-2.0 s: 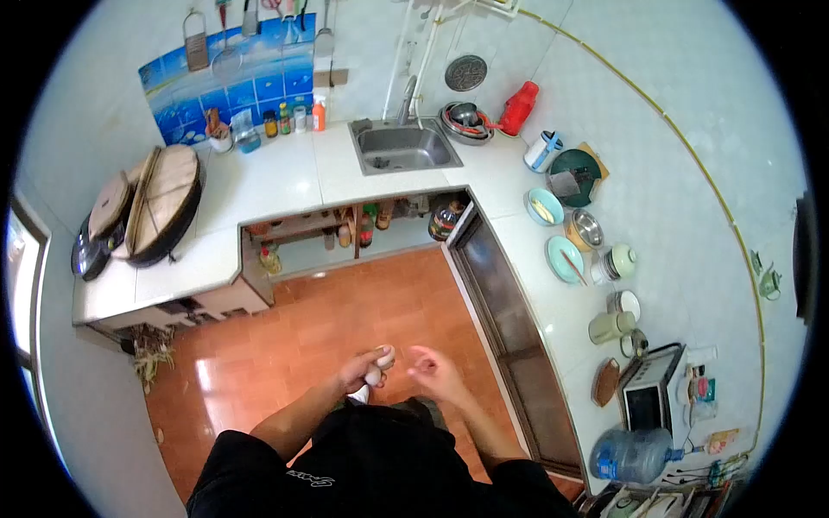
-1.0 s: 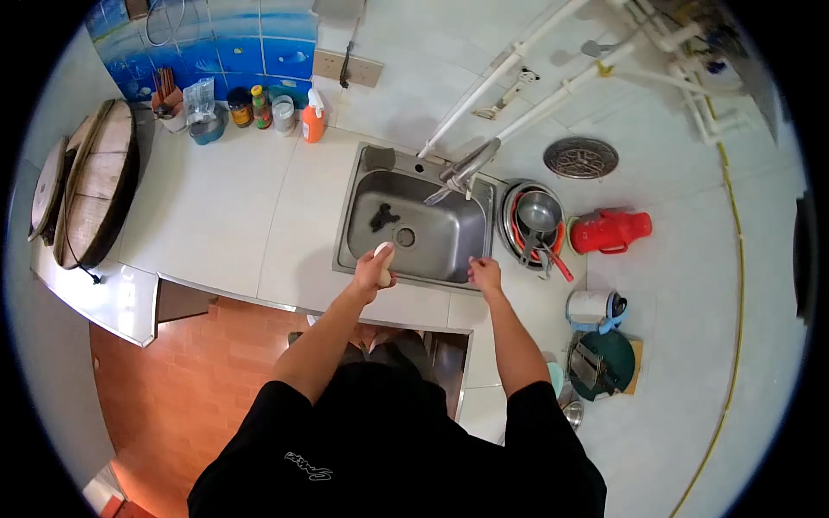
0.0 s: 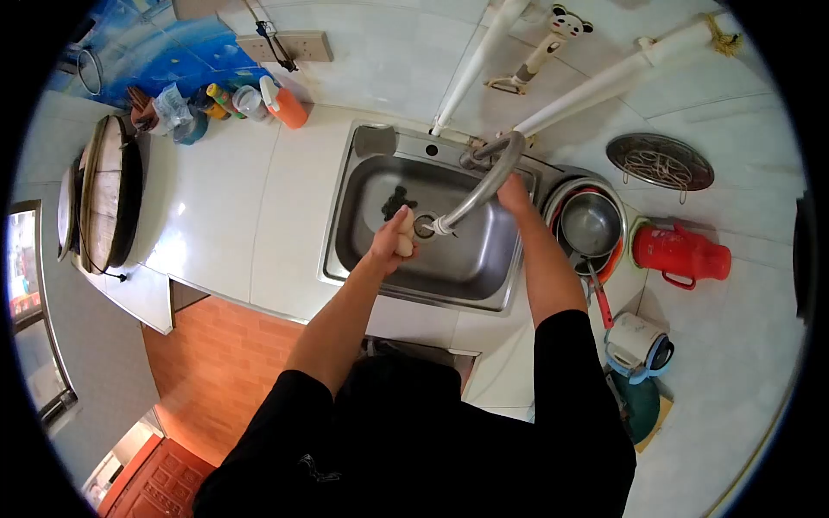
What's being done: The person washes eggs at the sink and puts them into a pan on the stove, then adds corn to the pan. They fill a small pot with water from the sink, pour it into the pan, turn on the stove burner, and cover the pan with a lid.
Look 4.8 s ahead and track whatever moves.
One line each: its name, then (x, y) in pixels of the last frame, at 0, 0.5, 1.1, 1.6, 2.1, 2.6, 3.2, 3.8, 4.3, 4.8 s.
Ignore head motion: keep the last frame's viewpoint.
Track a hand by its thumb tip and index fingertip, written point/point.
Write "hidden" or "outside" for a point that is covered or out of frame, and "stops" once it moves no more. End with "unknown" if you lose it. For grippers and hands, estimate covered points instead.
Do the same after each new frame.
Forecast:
handful of eggs: (405, 234) (414, 238) (420, 240) (419, 225) (422, 236) (425, 236) (415, 235) (413, 244) (419, 239) (420, 233)
left hand: (404, 205)/(413, 218) (414, 208)/(420, 222) (420, 210)/(431, 226) (407, 209)/(426, 240) (419, 218)/(420, 229) (416, 215)/(422, 227) (406, 214)/(419, 233) (415, 218)/(424, 230) (415, 215)/(423, 230) (415, 211)/(423, 225)
right hand: (492, 172)/(497, 176) (494, 170)/(498, 170) (502, 180)/(504, 180) (414, 228)/(420, 210) (426, 216)/(423, 214) (428, 214)/(421, 216) (415, 219)/(412, 216) (422, 235)/(423, 225) (420, 236)/(424, 220) (421, 229)/(425, 226)

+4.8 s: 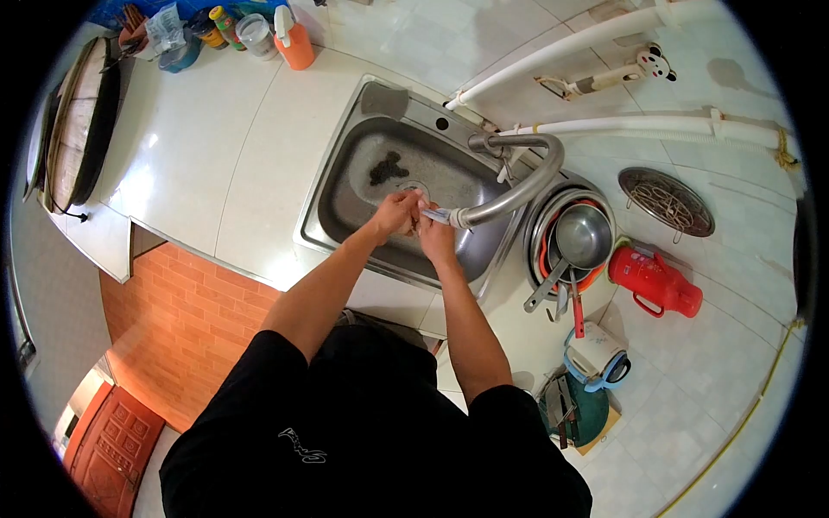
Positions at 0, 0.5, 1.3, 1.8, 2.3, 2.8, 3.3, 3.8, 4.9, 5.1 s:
left hand: (417, 187)/(422, 204) (409, 183)/(419, 186) (418, 200)/(423, 195) (416, 187)/(425, 193) (420, 197)/(424, 192) (422, 192)/(420, 206) (415, 185)/(416, 208) (418, 193)/(419, 200) (419, 193)/(422, 193) (411, 187)/(420, 193)

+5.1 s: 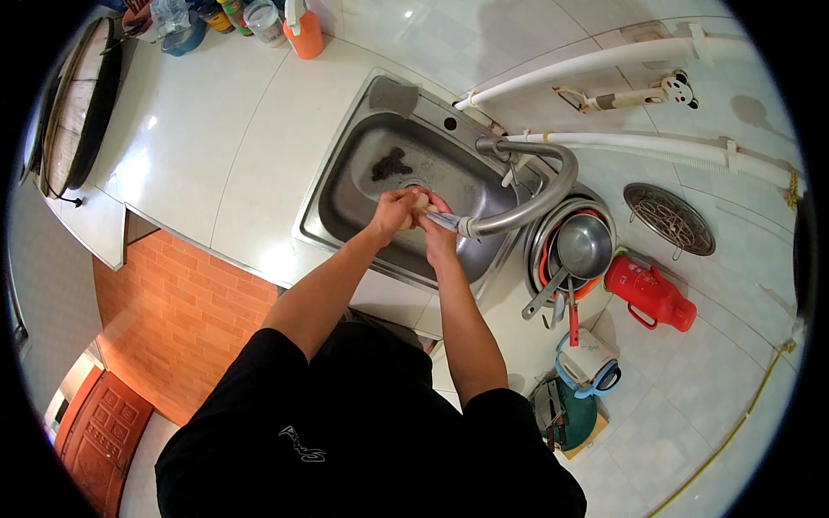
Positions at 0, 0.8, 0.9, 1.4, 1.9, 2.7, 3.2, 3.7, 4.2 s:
handful of eggs: (420, 205) (411, 208) (410, 207) (417, 203) (420, 200) (411, 220) (397, 224) (399, 265) (414, 247)
left hand: (416, 188)/(425, 194) (415, 189)/(421, 190) (414, 189)/(419, 189) (428, 200)/(427, 190) (422, 181)/(428, 189) (422, 196)/(426, 206) (404, 204)/(413, 213) (415, 232)/(423, 251) (433, 261)/(418, 234)
right hand: (418, 209)/(422, 189) (416, 204)/(425, 188) (415, 206)/(426, 187) (418, 210)/(427, 190) (418, 210)/(433, 198) (510, 180)/(516, 174) (489, 197)/(493, 189) (420, 253)/(420, 240) (480, 285)/(489, 285)

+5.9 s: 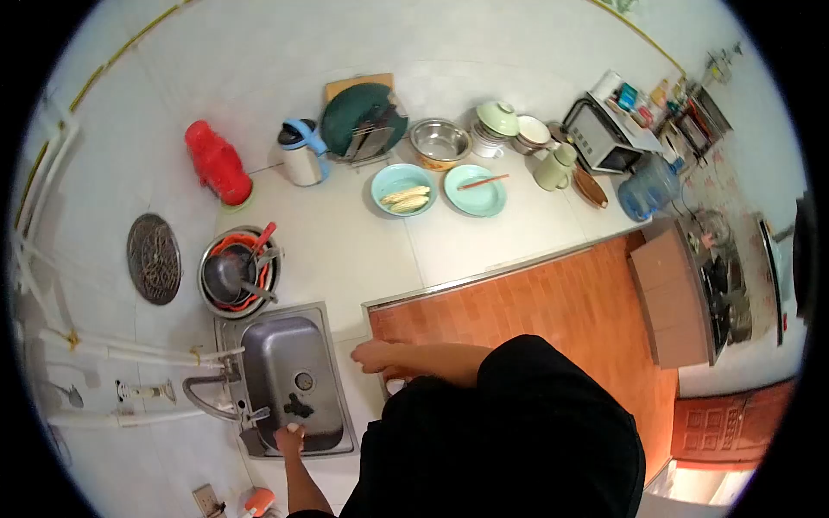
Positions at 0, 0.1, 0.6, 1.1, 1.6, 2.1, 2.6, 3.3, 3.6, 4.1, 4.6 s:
handful of eggs: (293, 429) (293, 431) hidden hidden hidden (533, 288) (651, 280) (721, 319) (726, 325) (714, 332) (715, 334)
left hand: (297, 422)/(288, 424) (299, 424)/(296, 429) (292, 419)/(289, 428) (330, 369)/(321, 376) (387, 331)/(374, 339) (571, 303)/(567, 304) (679, 296)/(676, 292) (736, 328)/(734, 323) (738, 331)/(738, 326) (727, 333)/(728, 331) (728, 334)/(730, 333)
right hand: (365, 363)/(361, 359) (390, 353)/(390, 351) (519, 349)/(517, 348) (553, 369)/(553, 370) (556, 382)/(555, 384) (609, 420)/(607, 421) (655, 398)/(653, 398) (659, 420)/(657, 421) (702, 407)/(700, 408) stops

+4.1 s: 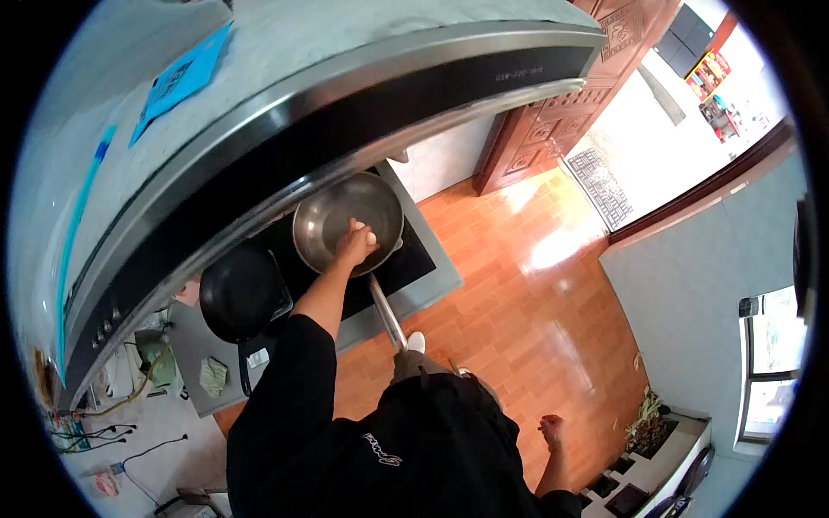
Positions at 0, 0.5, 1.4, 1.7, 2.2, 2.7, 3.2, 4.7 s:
left hand: (376, 243)/(370, 229) (381, 240)/(376, 224) (376, 239)/(371, 220) (347, 260)/(351, 244) (357, 448)/(349, 440) (354, 481)/(356, 473) (324, 449)/(325, 448) (453, 513)/(446, 511)
right hand: (544, 416)/(543, 414) (550, 400)/(550, 397) (553, 380)/(553, 377) (541, 350)/(541, 345) (334, 407)/(278, 407) (186, 378)/(102, 357) (205, 386)/(134, 372) (469, 375)/(466, 369)

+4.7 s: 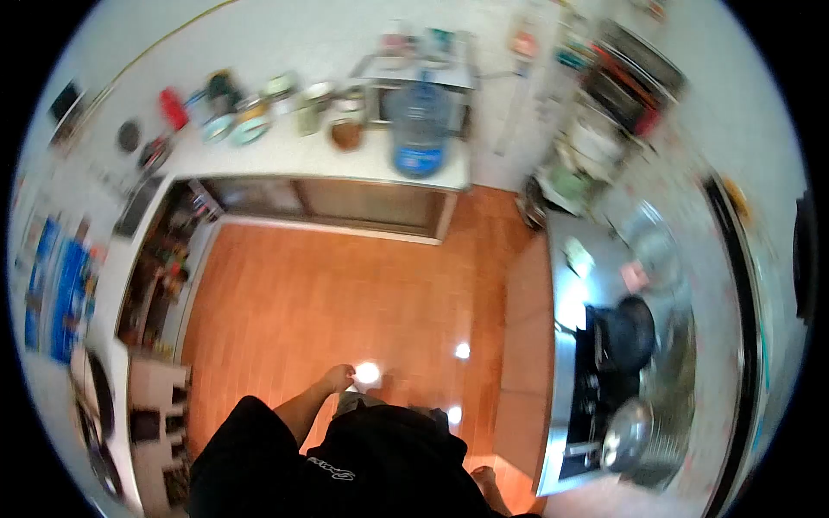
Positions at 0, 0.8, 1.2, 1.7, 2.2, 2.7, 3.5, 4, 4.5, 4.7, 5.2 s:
small steel pot with long metal handle: (153, 153) (153, 153) (153, 153) (153, 153) (150, 156) (147, 152) (128, 215) stops
left hand: (353, 380)/(356, 372) (222, 353)/(223, 352) (188, 335)/(190, 336) (164, 282)/(166, 282) (127, 222)/(129, 223) (127, 207)/(128, 209) stops
right hand: (470, 469)/(474, 468) (357, 313)/(360, 314) (238, 201)/(240, 203) (171, 178)/(172, 179) (145, 159)/(147, 159) (138, 153)/(140, 154) (126, 192)/(131, 193) (129, 187)/(132, 186) (132, 184)/(135, 183) (141, 181)/(143, 182) (195, 185)/(197, 184)

